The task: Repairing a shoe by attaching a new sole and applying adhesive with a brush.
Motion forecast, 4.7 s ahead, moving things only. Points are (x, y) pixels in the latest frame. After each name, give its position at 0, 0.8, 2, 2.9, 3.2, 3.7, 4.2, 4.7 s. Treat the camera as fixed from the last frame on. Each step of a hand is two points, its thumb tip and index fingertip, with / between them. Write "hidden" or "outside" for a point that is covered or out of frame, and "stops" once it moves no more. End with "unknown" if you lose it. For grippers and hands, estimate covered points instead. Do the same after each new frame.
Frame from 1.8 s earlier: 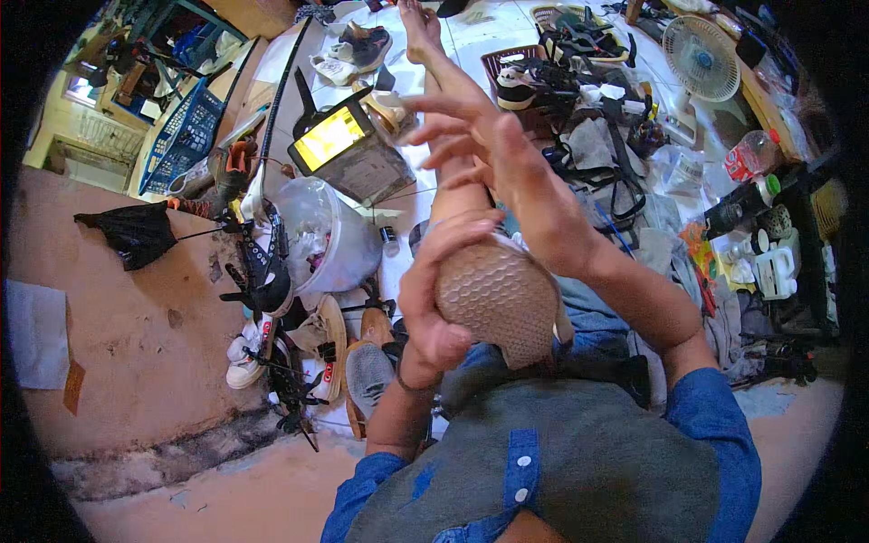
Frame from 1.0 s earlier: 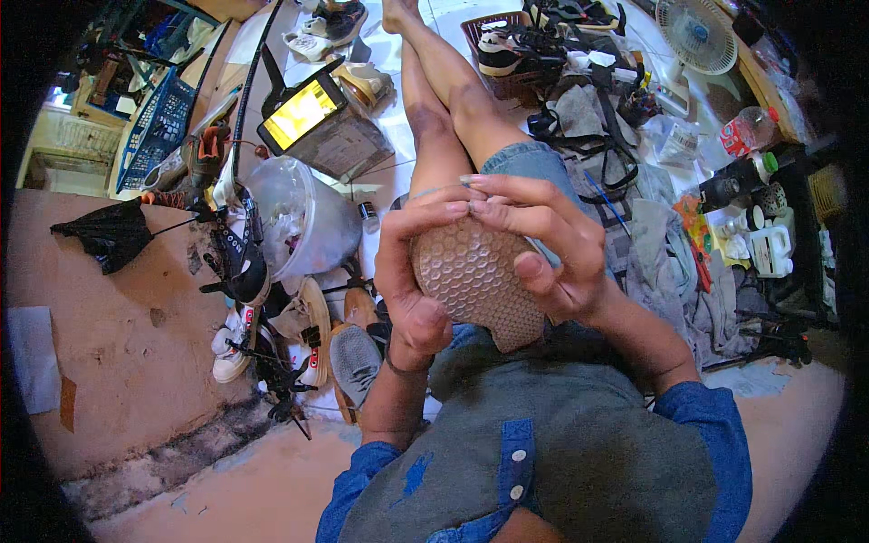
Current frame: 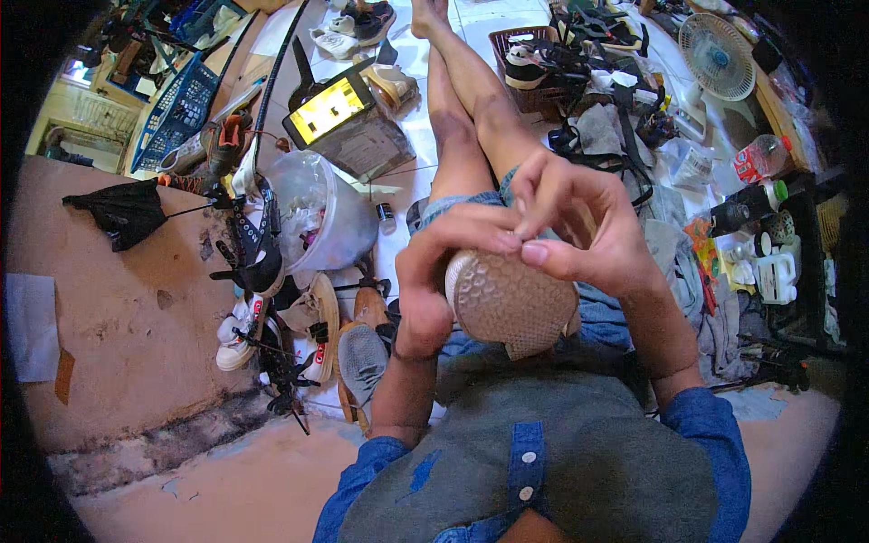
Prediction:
black sneaker with honeycomb sole and white edge strip: (512, 299) (517, 305) (500, 326) (494, 333) (492, 333) (488, 333) (475, 327) (501, 341)
left hand: (458, 322)/(501, 231) (465, 285)/(527, 249) (408, 356)/(527, 319) (409, 367)/(529, 328) unknown
right hand: (526, 261)/(533, 237) (585, 145)/(566, 153) (551, 172)/(542, 178) (552, 171)/(543, 179) (552, 171)/(544, 178) (553, 171)/(545, 178) (556, 171)/(546, 178) (511, 218)/(507, 198)

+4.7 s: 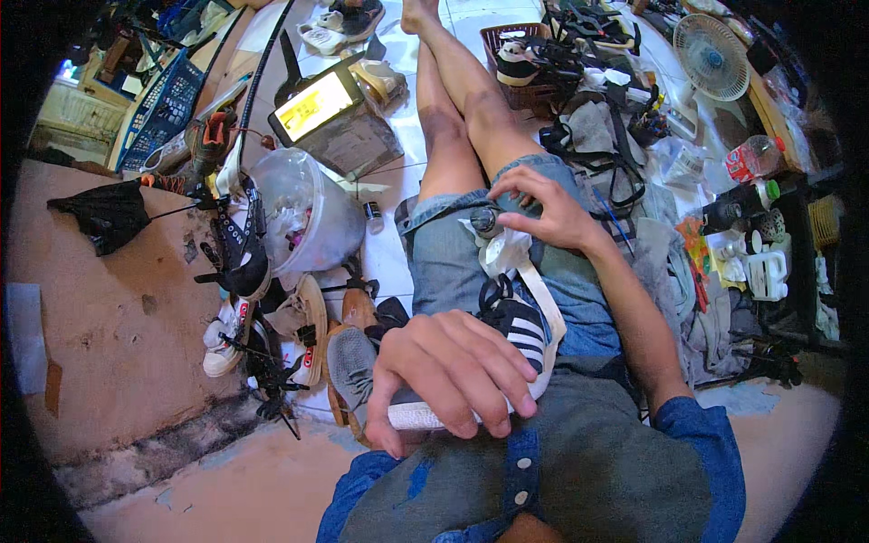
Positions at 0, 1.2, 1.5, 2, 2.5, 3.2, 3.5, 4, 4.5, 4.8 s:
black sneaker with honeycomb sole and white edge strip: (502, 348) (477, 349) (459, 356) (456, 356) (456, 355) (457, 357) (461, 357) (452, 370) (450, 359) (481, 339)
left hand: (383, 450)/(464, 432) (395, 436)/(480, 413) (391, 428)/(475, 407) (385, 425)/(477, 404) (387, 423)/(478, 402) (387, 425)/(481, 403) (386, 424)/(481, 403) (408, 432)/(487, 404) (395, 429)/(473, 409) (386, 430)/(468, 415)
right hand: (504, 217)/(499, 197) (478, 243)/(483, 226) stops

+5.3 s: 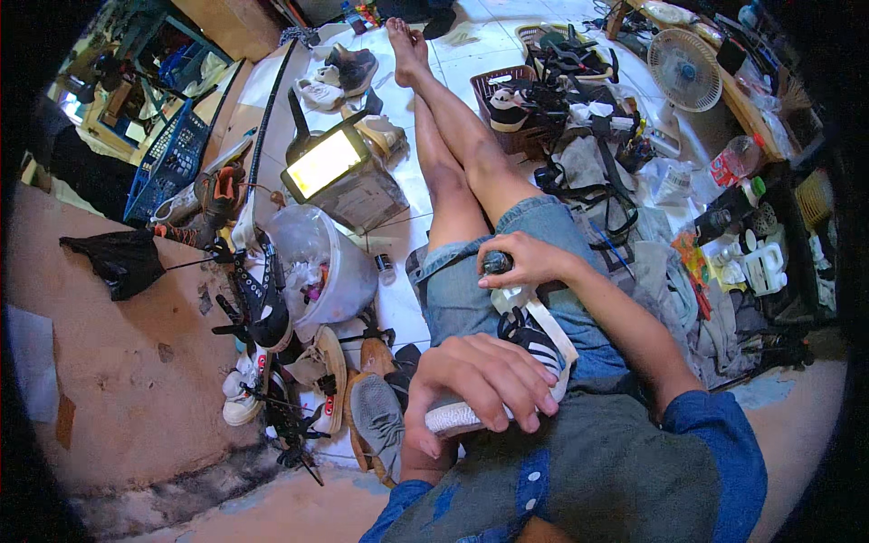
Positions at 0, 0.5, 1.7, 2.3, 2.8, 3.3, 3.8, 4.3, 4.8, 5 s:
black sneaker with honeycomb sole and white edge strip: (513, 368) (524, 367) (513, 338) (518, 341) (512, 347) (515, 342) (501, 353) (476, 343) (481, 331) (480, 337)
left hand: (417, 453)/(496, 428) (410, 449)/(497, 423) (435, 318)/(456, 287) (438, 329)/(470, 293) (410, 352)/(461, 304) (401, 338)/(501, 291) (387, 341)/(484, 318) (362, 327)/(443, 286) (363, 319)/(464, 284) (360, 322)/(468, 290)
right hand: (484, 286)/(487, 271) (482, 287)/(485, 268) (516, 300)/(501, 286) (514, 333)/(498, 292) (534, 330)/(515, 289) (541, 315)/(539, 285) (557, 286)/(540, 272) (522, 335)/(502, 299) (525, 346)/(523, 304) (532, 359)/(526, 311)

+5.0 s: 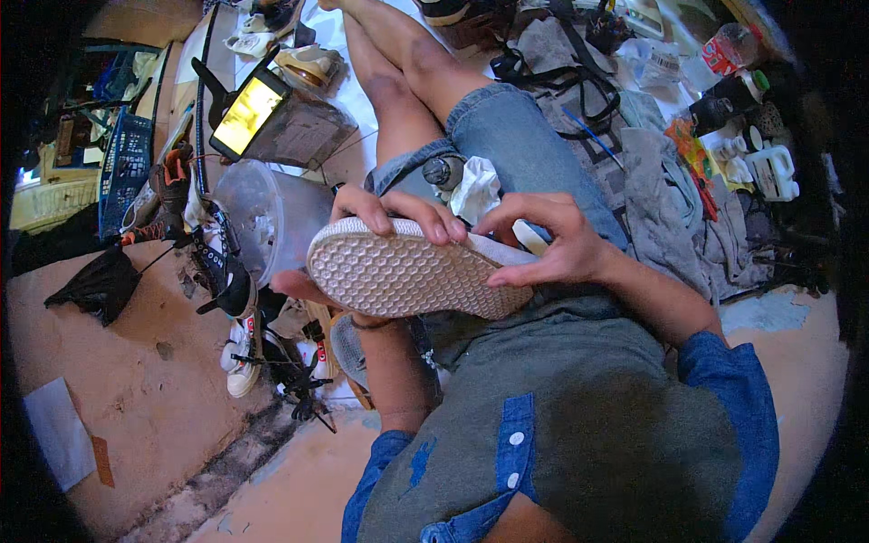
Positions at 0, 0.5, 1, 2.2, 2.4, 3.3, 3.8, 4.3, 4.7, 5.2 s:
black sneaker with honeycomb sole and white edge strip: (414, 271) (415, 264) (413, 267) (413, 270) (412, 275) (412, 275) (410, 262) (414, 251) (417, 247) (424, 254)
left hand: (269, 288)/(375, 222) (263, 280)/(350, 213) (263, 279)/(353, 215) (266, 287)/(353, 222) (268, 285)/(356, 229) (271, 279)/(353, 230) (261, 268)/(338, 208) (264, 252)/(324, 194) (280, 244)/(328, 192) (295, 256)/(331, 194)
right hand: (495, 284)/(478, 227) (484, 225)/(462, 191) (482, 204)/(464, 184) (485, 217)/(468, 198) (489, 244)/(474, 222) (490, 266)/(473, 229) (491, 255)/(476, 221) (498, 241)/(484, 211) (504, 234)/(483, 187) (396, 228)/(363, 185)

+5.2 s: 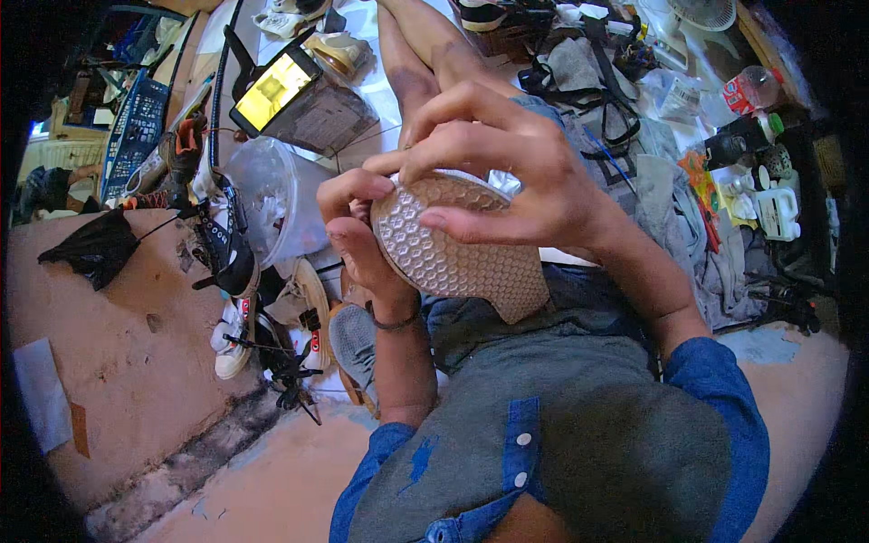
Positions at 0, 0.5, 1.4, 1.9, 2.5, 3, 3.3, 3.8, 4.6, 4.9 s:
black sneaker with honeycomb sole and white edge strip: (459, 248) (464, 255) (446, 256) (443, 293) (443, 299) (427, 282) (434, 265) (443, 251) (443, 204) (451, 204)
thin blue paintbrush: (611, 160) (611, 160) (611, 160) (611, 160) (611, 160) (611, 160) (608, 165) (737, 162) (753, 134) (750, 114)
left hand: (326, 234)/(366, 177) (332, 264)/(390, 182) (333, 279)/(387, 174) (348, 338)/(397, 246) (368, 340)/(416, 250) (340, 312)/(387, 227) (332, 280)/(380, 202) (321, 249)/(370, 185) (346, 145)/(395, 112) (362, 131)/(408, 102)
right hand: (436, 219)/(410, 171) (453, 221)/(425, 186) (515, 137)/(491, 104) (486, 216)/(453, 175) (495, 210)/(470, 175) (604, 171)/(614, 158) (609, 173)/(615, 167) (634, 143)/(630, 137) (619, 116)/(597, 112) (608, 113)/(594, 102)

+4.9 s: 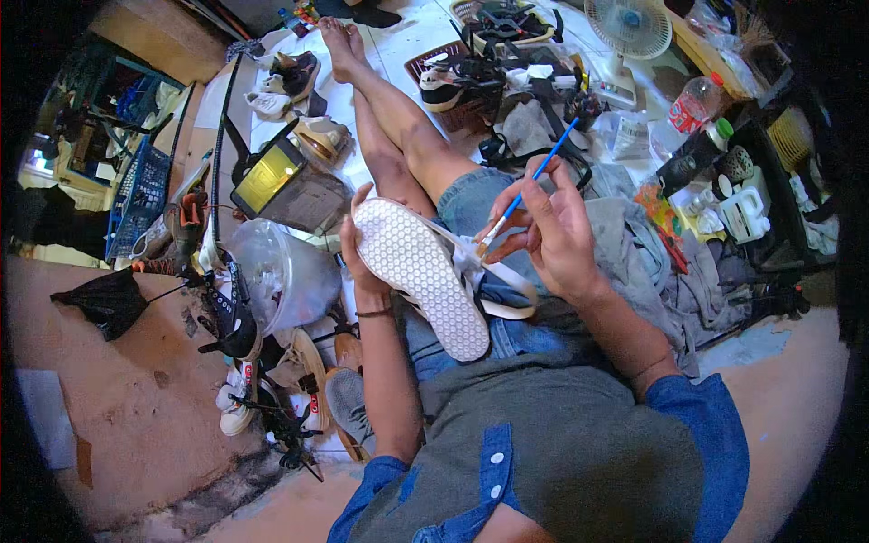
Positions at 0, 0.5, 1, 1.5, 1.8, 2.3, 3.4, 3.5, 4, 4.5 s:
black sneaker with honeycomb sole and white edge strip: (421, 274) (433, 278) (432, 276) (429, 277) (424, 279) (424, 303) (430, 319) (432, 323) (448, 311) (446, 309)
thin blue paintbrush: (528, 185) (429, 171) (428, 187) (436, 191) (463, 148) (424, 212) (442, 242) (454, 249) (481, 224) (479, 222)
left hand: (341, 216)/(378, 188) (387, 230)/(382, 211) (393, 231)/(379, 233) (394, 242)/(371, 244) (367, 246)/(354, 229) (387, 294)/(361, 243) (339, 202)/(303, 148) (356, 191)/(337, 156) (373, 214)/(369, 183) (373, 216)/(369, 188)
right hand: (529, 180)/(521, 171) (407, 190)/(418, 176) (410, 198)/(423, 185) (417, 203)/(428, 189) (462, 150)/(455, 145) (408, 265)/(388, 234) (419, 310)/(410, 268) (424, 313)/(416, 271) (447, 294)/(454, 250) (440, 287)/(445, 245)

